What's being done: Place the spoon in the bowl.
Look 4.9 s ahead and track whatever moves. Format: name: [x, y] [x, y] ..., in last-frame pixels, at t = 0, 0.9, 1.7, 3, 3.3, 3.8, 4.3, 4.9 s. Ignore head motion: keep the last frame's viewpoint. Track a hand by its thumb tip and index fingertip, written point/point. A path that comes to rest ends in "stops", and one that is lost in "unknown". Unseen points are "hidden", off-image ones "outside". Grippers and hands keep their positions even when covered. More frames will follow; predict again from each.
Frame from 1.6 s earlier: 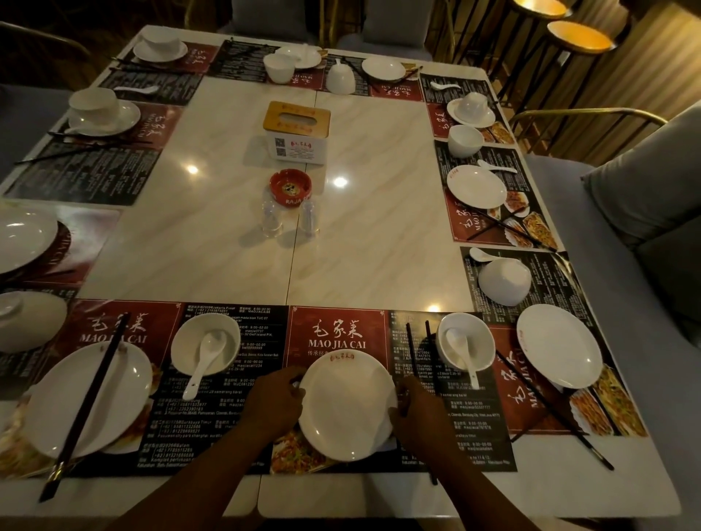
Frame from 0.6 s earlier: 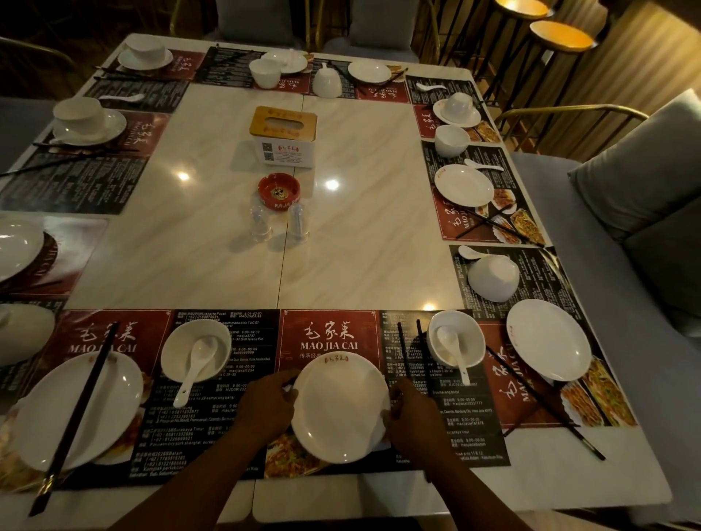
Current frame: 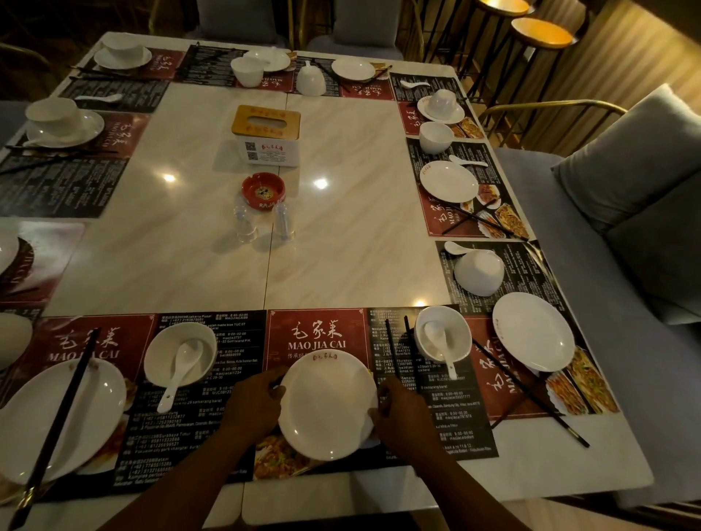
black chopstick: [398, 378] [332, 404] [320, 406] [322, 403] [322, 404] [326, 404] [327, 393] [327, 393]
black chopstick: [418, 381] [418, 381] [383, 405] [325, 403] [325, 405] [330, 404] [332, 392] [332, 392]
left hand: [284, 386]/[292, 365] [328, 376]/[327, 369] [323, 376]/[321, 378] [294, 383]/[291, 369] [294, 383]/[289, 364] [294, 384]/[295, 363] [292, 383]/[294, 362] [303, 351]/[304, 340]
right hand: [368, 410]/[375, 391] [332, 404]/[340, 403] [383, 413]/[381, 405] [317, 420]/[331, 406] [316, 422]/[329, 410] [321, 421]/[334, 409] [352, 395]/[363, 391] [472, 336]/[472, 334]

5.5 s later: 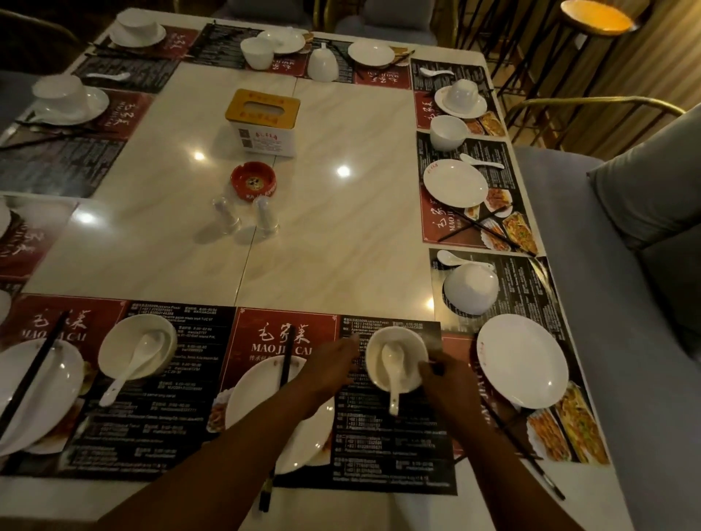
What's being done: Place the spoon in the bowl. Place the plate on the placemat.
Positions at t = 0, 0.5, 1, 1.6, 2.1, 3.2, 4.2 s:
small white bowl: [396, 359] [381, 374] stops
white ceramic spoon: [393, 372] [380, 387] stops
left hand: [358, 334]/[370, 347] [346, 356]/[361, 359] [343, 387]/[359, 359] [341, 388]/[360, 356] [360, 332]/[371, 316] [497, 368]/[492, 363] [509, 291]/[470, 272]
right hand: [419, 362]/[413, 358] [405, 371]/[398, 366] [380, 399]/[391, 361] [404, 378]/[396, 365] [480, 360]/[475, 355] [522, 297]/[511, 283] [477, 263]/[486, 258]

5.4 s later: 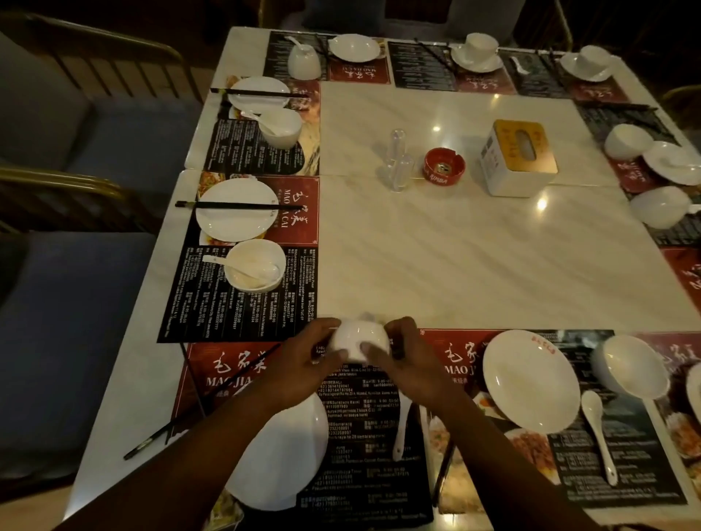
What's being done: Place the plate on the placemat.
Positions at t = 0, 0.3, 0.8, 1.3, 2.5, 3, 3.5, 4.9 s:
white plate: [274, 447] [274, 447] [274, 447] [274, 447] [274, 447] [274, 447] [274, 447] [258, 442]
small white bowl: [358, 342] [363, 352] [372, 353] [373, 345] stops
white ceramic spoon: [403, 419] [403, 419] [403, 419] [403, 405] [378, 356] [369, 359] stops
black chopstick: [195, 389] [195, 389] [195, 389] [195, 389] [195, 389] [195, 389] [171, 401] [339, 393]
left hand: [344, 354]/[343, 324] [338, 338]/[341, 325] [345, 336]/[352, 323] [329, 340]/[332, 321] [205, 370]/[202, 358] [147, 404]/[156, 382] [146, 393]/[156, 377] [214, 422]/[220, 406]
right hand: [362, 345]/[383, 331] [386, 340]/[386, 327] [395, 342]/[398, 346] [406, 386]/[408, 387] [383, 364]/[391, 374] [222, 401]/[219, 406] [170, 401]/[180, 387] [308, 419]/[308, 405]

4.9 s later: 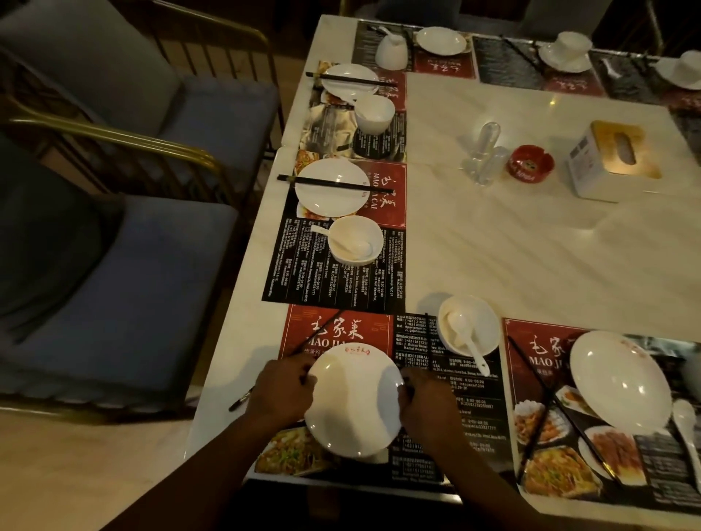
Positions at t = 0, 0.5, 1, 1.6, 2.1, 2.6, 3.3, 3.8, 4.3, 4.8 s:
white plate: [354, 400] [340, 399] [345, 404] [343, 403] stops
black chopstick: [290, 357] [290, 357] [290, 357] [290, 357] [290, 357] [290, 357] [290, 357] [290, 357] [292, 354] [305, 390]
black chopstick: [430, 367] [430, 367] [430, 367] [430, 367] [430, 367] [430, 367] [430, 367] [430, 367] [434, 391] [403, 386]
left hand: [318, 376]/[321, 363] [298, 378]/[302, 364] [303, 385]/[308, 367] [301, 383]/[304, 366] [299, 376]/[303, 360] [299, 379]/[303, 364] [299, 376]/[304, 361] [301, 377]/[305, 360] [303, 353]/[300, 350] [311, 378]/[310, 372]
right hand: [401, 386]/[399, 374] [388, 382]/[385, 370] [392, 385]/[388, 377] [390, 385]/[388, 376] [390, 381]/[387, 371] [389, 383]/[387, 373] [389, 382]/[386, 372] [391, 382]/[389, 370] [431, 393]/[441, 382] [402, 389]/[404, 381]

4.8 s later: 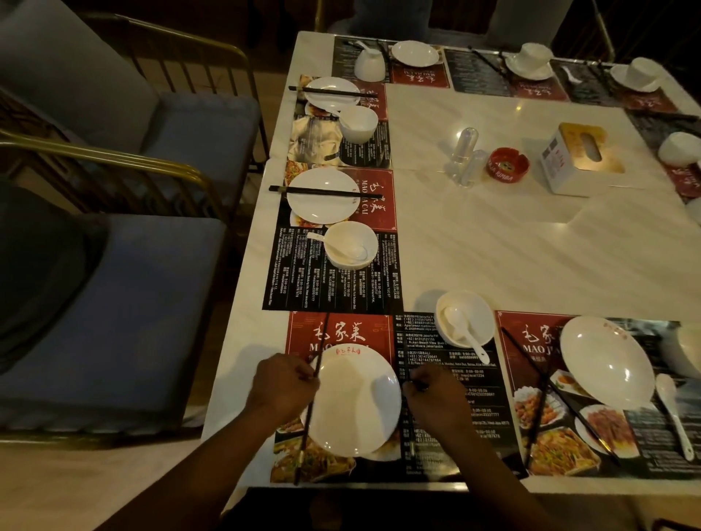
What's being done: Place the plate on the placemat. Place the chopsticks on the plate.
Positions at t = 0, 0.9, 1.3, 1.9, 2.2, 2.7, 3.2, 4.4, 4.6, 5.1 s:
small white bowl: [464, 319] [464, 319] [464, 319] [464, 319] [464, 319] [464, 319] [466, 318] [440, 347] [435, 353] [435, 353]
white ceramic spoon: [463, 331] [463, 331] [463, 331] [463, 331] [463, 331] [463, 331] [460, 324] [437, 360] stops
black chopstick: [312, 394] [340, 392] [346, 391] stops
black chopstick: [407, 383] [351, 395] [351, 391] stops
left hand: [318, 382]/[317, 376] [314, 371]/[311, 359] [312, 379]/[309, 361] [312, 378]/[309, 361] [312, 378]/[309, 361] [312, 379]/[309, 363] [322, 344]/[324, 338] [416, 340]/[429, 333] [409, 351]/[419, 339] [407, 356]/[418, 342]
right hand: [407, 385]/[408, 378] [343, 389]/[357, 386] [338, 399]/[355, 383] [341, 402]/[354, 388] [341, 402]/[355, 388] [340, 402]/[356, 388] [444, 349]/[443, 351] [470, 351]/[470, 350] [467, 355]/[467, 354] [466, 354]/[463, 350]

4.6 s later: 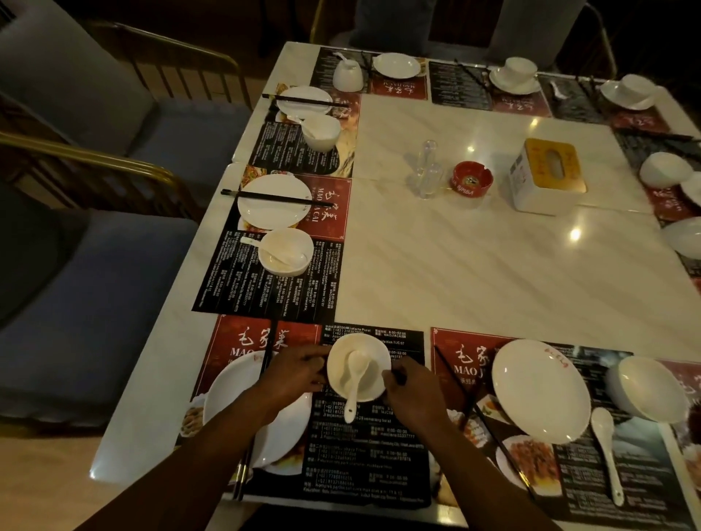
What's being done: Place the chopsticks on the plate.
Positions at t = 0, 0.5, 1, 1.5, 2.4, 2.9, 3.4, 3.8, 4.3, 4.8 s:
black chopstick: [469, 411] [469, 411] [469, 411] [469, 411] [469, 411] [469, 411] [469, 411] [469, 411] [473, 421] [441, 412]
left hand: [320, 363]/[334, 352] [318, 368]/[332, 354] [318, 371]/[333, 357] [319, 371]/[332, 358] [322, 378]/[334, 362] [327, 377]/[337, 364] [363, 327]/[376, 321] [467, 368]/[472, 369] [484, 415]/[475, 410] [450, 408]/[443, 410]
right hand: [385, 371]/[387, 371] [384, 370]/[384, 365] [385, 371]/[385, 364] [356, 414]/[364, 402] [383, 400]/[380, 392] [388, 400]/[383, 396] [510, 386]/[507, 384] [582, 389]/[576, 386] [528, 444]/[525, 447] [504, 441]/[492, 427]

